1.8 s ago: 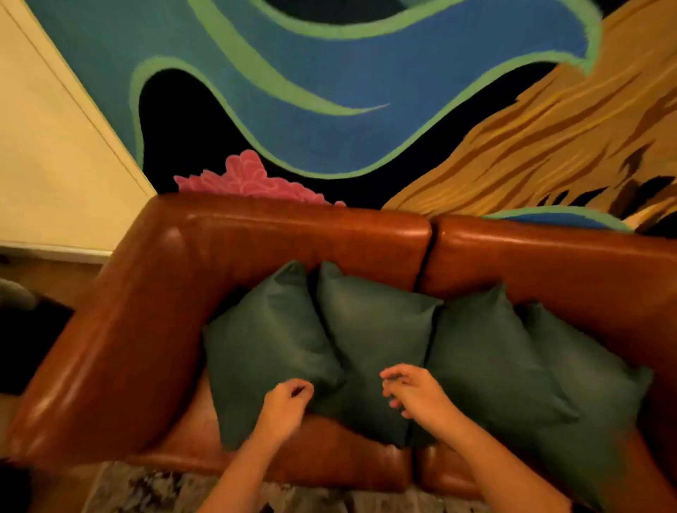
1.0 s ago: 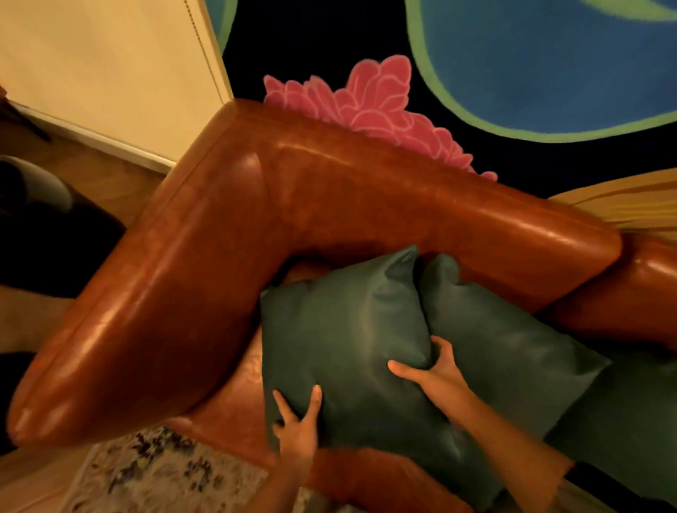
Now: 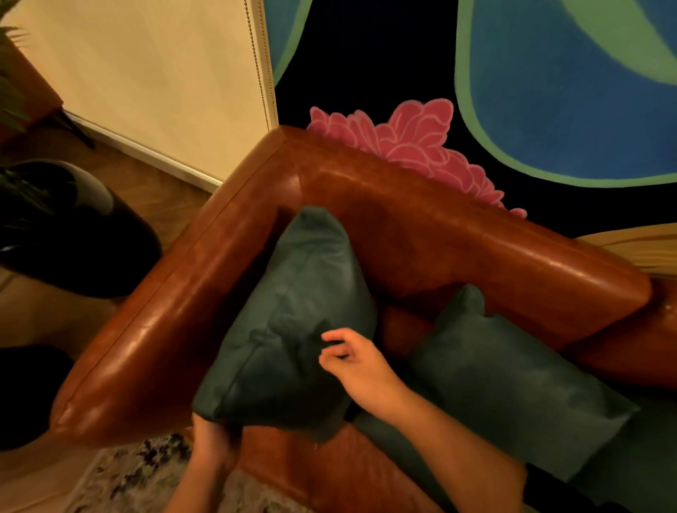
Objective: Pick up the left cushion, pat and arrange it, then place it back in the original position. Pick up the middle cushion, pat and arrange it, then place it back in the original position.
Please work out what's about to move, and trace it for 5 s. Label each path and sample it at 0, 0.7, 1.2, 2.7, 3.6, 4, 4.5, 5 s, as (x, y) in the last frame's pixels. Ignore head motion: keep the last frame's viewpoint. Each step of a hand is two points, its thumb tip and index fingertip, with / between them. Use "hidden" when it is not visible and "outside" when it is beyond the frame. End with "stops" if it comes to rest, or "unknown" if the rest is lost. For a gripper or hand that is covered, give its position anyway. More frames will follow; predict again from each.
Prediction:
dark green cushion: (294, 333) (293, 325) (275, 325) (272, 329) (258, 292) stops
dark green cushion: (508, 397) (508, 397) (508, 397) (508, 397) (490, 417) (479, 416) (496, 390) (487, 320)
left hand: (222, 381)/(235, 368) (287, 337)/(243, 322) (262, 336)/(234, 321) (273, 326)/(244, 283) (436, 379)/(424, 367) (443, 322)/(419, 329) (459, 304)/(438, 307) (446, 270)/(427, 271)
right hand: (319, 363)/(321, 343) (320, 342)/(354, 338) (304, 338)/(340, 333) (340, 360)/(350, 356) (559, 456)/(596, 470) (583, 437)/(587, 446) (577, 399)/(578, 396) (566, 337)/(587, 339)

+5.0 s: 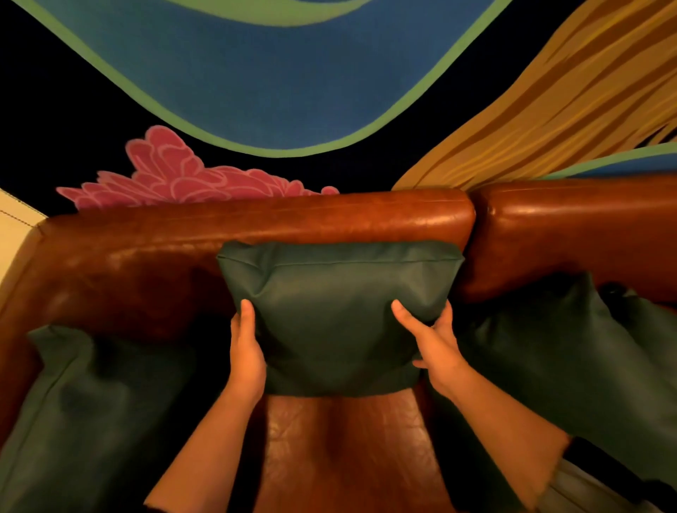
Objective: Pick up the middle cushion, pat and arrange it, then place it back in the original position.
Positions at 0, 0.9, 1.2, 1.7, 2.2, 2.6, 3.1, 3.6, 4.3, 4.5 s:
dark green cushion: (338, 315) (340, 309) (338, 311) (339, 311) (339, 313) (336, 314) (326, 307) (327, 309) stops
left hand: (246, 300)/(255, 300) (242, 285)/(279, 289) (243, 286)/(280, 283) (225, 267)/(228, 283) (258, 243)/(246, 264) (245, 243)/(239, 271) (231, 253)/(231, 268) (261, 301)/(235, 288) (293, 345)/(268, 317) (288, 346)/(258, 319)
right hand: (392, 304)/(428, 287) (375, 263)/(390, 272) (373, 270)/(385, 279) (382, 251)/(418, 276) (396, 240)/(424, 243) (385, 248)/(398, 248) (375, 250)/(394, 252) (369, 254)/(401, 257) (380, 307)/(398, 292) (384, 316)/(410, 293)

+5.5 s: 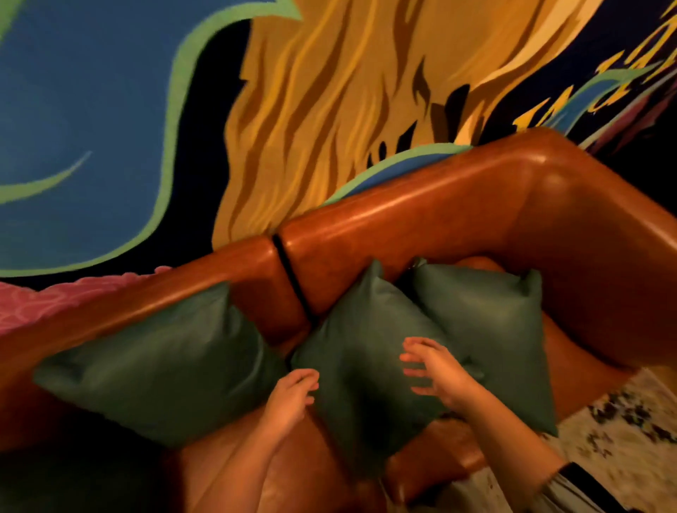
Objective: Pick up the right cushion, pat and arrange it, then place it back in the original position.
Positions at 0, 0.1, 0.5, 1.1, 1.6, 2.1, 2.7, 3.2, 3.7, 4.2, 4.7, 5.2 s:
dark green cushion: (495, 328) (495, 328) (495, 328) (489, 327) (500, 320) (570, 256) (587, 268) (580, 264) (601, 264) (598, 260) (592, 262) (587, 265)
left hand: (322, 373)/(327, 373) (370, 358)/(374, 358) (465, 336)/(460, 336) (444, 270)/(424, 281) (471, 259)/(460, 274) (544, 202)/(522, 200) (553, 225)/(521, 213) (556, 238)/(512, 248) (584, 238)/(545, 244) (551, 237)/(573, 260) (551, 233)/(578, 256) (549, 248)/(551, 269)
right hand: (411, 344)/(409, 344) (449, 330)/(447, 331) (533, 326)/(537, 325) (525, 286)/(533, 302) (541, 272)/(537, 289) (658, 254)/(626, 263) (672, 284)/(644, 291) (591, 241)/(625, 215) (608, 251)/(646, 223) (603, 244)/(643, 201) (599, 241)/(638, 202) (596, 246)/(638, 208)

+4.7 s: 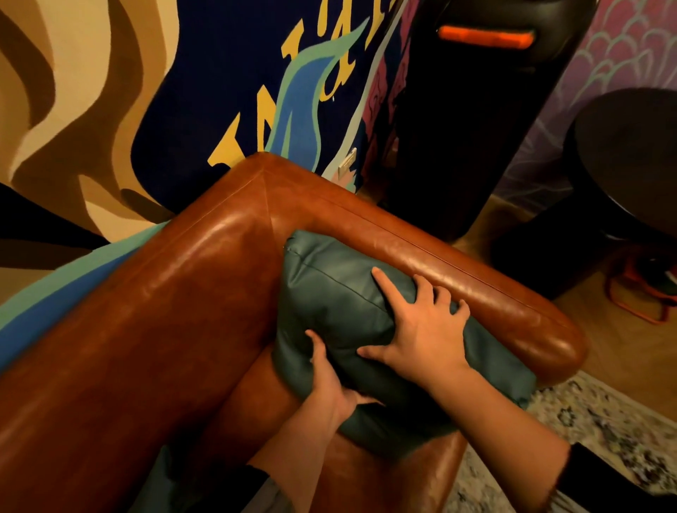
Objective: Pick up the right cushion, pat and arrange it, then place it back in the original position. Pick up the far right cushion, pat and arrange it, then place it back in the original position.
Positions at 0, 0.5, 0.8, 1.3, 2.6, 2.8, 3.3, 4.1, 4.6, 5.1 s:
dark green cushion: (159, 492) (159, 492) (159, 492) outside outside outside outside outside outside outside
dark green cushion: (379, 338) (375, 346) (372, 363) (377, 344) stops
left hand: (311, 330)/(362, 336) (312, 362)/(337, 372) (288, 453)/(293, 444) outside outside outside outside outside outside outside
right hand: (355, 349)/(379, 264) (353, 363)/(382, 275) (349, 381)/(377, 318) outside (65, 488)/(116, 435) outside/(116, 408) (21, 506)/(159, 386) (59, 448)/(134, 382) (34, 458)/(125, 389) (46, 479)/(133, 407)

